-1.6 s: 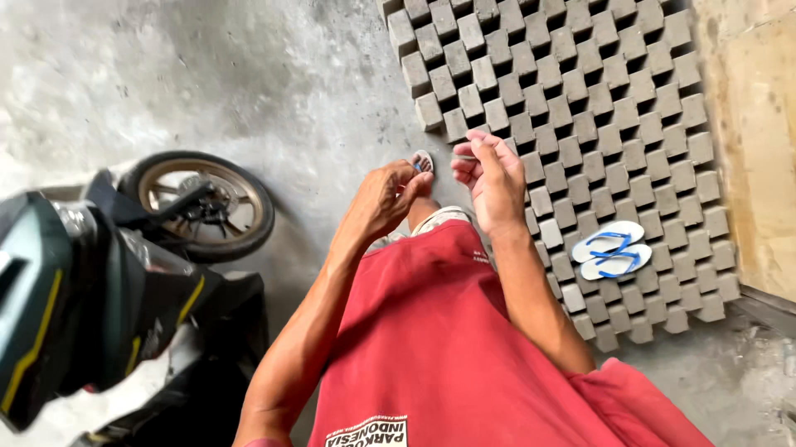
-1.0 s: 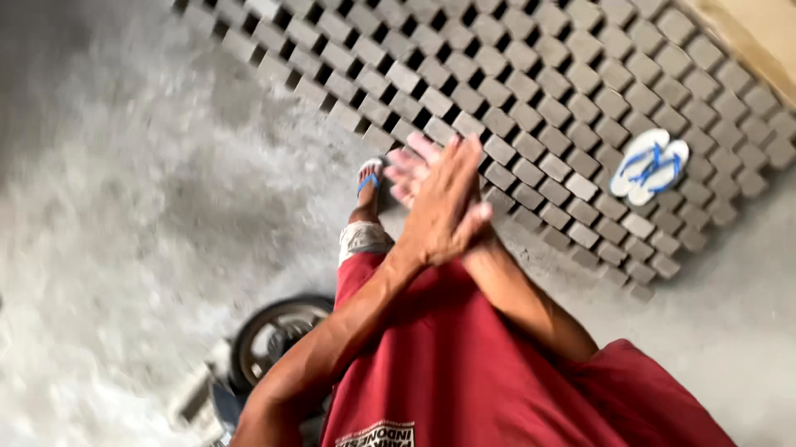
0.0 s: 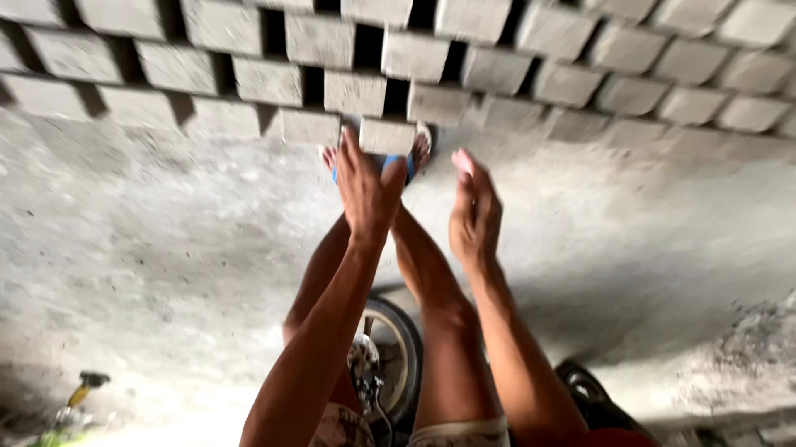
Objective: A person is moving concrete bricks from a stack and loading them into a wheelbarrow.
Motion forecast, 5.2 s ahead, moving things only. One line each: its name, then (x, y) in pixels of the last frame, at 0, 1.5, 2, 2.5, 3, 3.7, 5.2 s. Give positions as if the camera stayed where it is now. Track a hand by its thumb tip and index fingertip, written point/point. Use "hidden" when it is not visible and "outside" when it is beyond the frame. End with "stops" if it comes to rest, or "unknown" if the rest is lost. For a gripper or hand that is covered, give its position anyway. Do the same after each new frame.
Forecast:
gray concrete brick: (387, 135) outside outside outside outside outside outside
left hand: (405, 160)/(345, 127) outside outside outside outside outside outside
right hand: (467, 174)/(462, 150) outside outside outside outside outside outside

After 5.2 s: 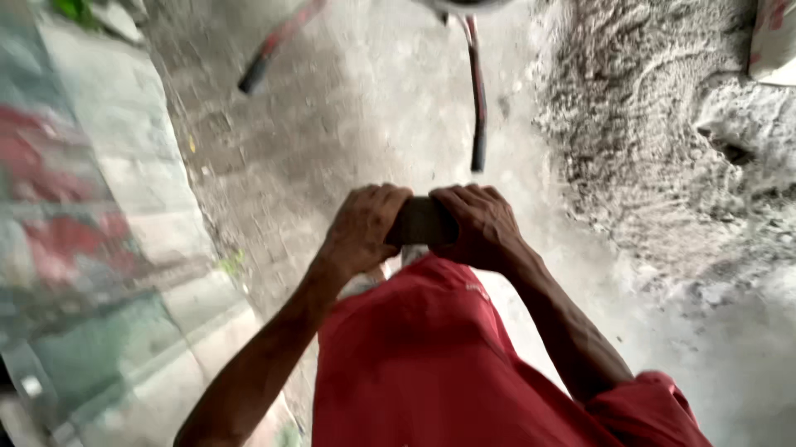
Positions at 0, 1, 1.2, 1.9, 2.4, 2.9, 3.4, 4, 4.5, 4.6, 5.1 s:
gray concrete brick: (422, 220) outside outside outside outside outside outside outside stops
left hand: (397, 246)/(409, 194) outside outside outside outside outside outside outside outside outside (461, 67)/(472, 81)
right hand: (440, 250)/(431, 196) outside outside outside outside outside outside outside outside outside (464, 124)/(468, 131)

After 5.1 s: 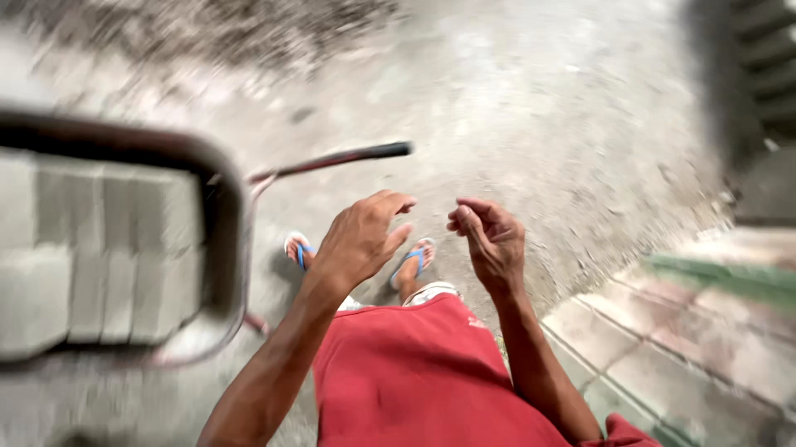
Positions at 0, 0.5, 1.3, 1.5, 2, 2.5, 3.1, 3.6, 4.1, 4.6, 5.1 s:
left hand: (410, 227)/(414, 209) (648, 146)/(672, 124) outside outside outside outside outside outside outside outside outside
right hand: (461, 210)/(458, 201) (708, 161)/(702, 157) outside outside outside outside outside outside outside outside outside

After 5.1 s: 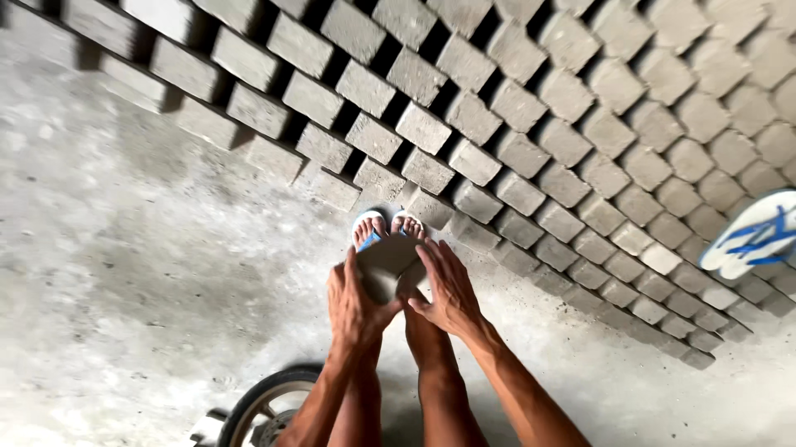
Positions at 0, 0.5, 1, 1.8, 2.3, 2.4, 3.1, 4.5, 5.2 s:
gray concrete brick: (392, 267) (419, 421) outside outside outside outside outside outside outside
left hand: (407, 302)/(350, 247) outside/(402, 415) outside outside outside outside outside outside outside
right hand: (410, 300)/(417, 247) (450, 441)/(454, 410) outside outside outside outside outside outside outside

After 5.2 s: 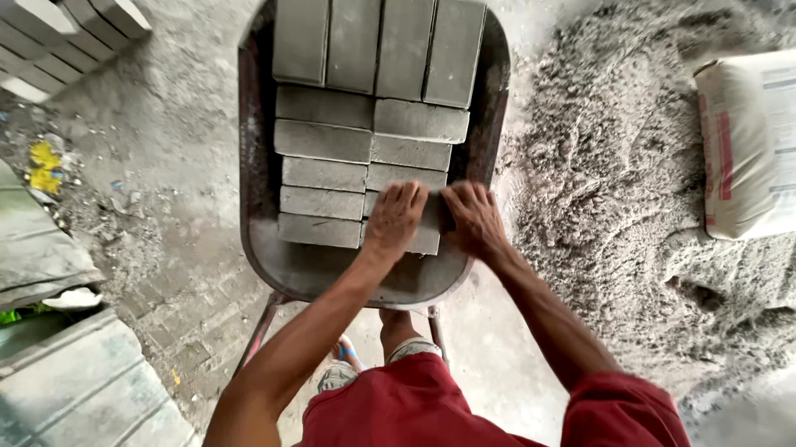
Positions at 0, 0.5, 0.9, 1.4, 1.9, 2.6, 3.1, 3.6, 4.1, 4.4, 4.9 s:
gray concrete brick: (428, 217) (421, 162) (422, 160) (418, 154) (418, 154) (418, 154) hidden hidden hidden hidden hidden
left hand: (410, 212)/(422, 192) (401, 164)/(413, 141) (400, 169)/(408, 143) (418, 190)/(405, 191) (434, 416)/(454, 396) outside outside outside outside outside outside
right hand: (449, 232)/(443, 191) (434, 183)/(429, 142) (452, 149)/(469, 146) (471, 175)/(477, 162) (455, 402)/(448, 393) outside outside outside outside outside outside

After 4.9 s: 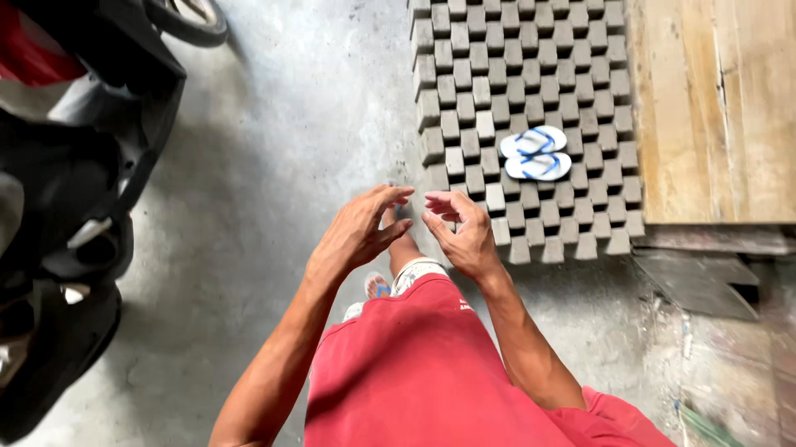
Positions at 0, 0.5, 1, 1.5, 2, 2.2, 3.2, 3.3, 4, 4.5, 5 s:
gray concrete brick: hidden outside outside outside outside outside outside outside outside (348, 87) (388, 310)
left hand: (409, 227)/(413, 194) outside outside outside outside outside outside outside outside (359, 49)/(374, 87) (404, 280)/(411, 332)
right hand: (422, 213)/(424, 199) outside outside outside outside outside outside outside outside (333, 58)/(356, 101) (377, 290)/(393, 342)

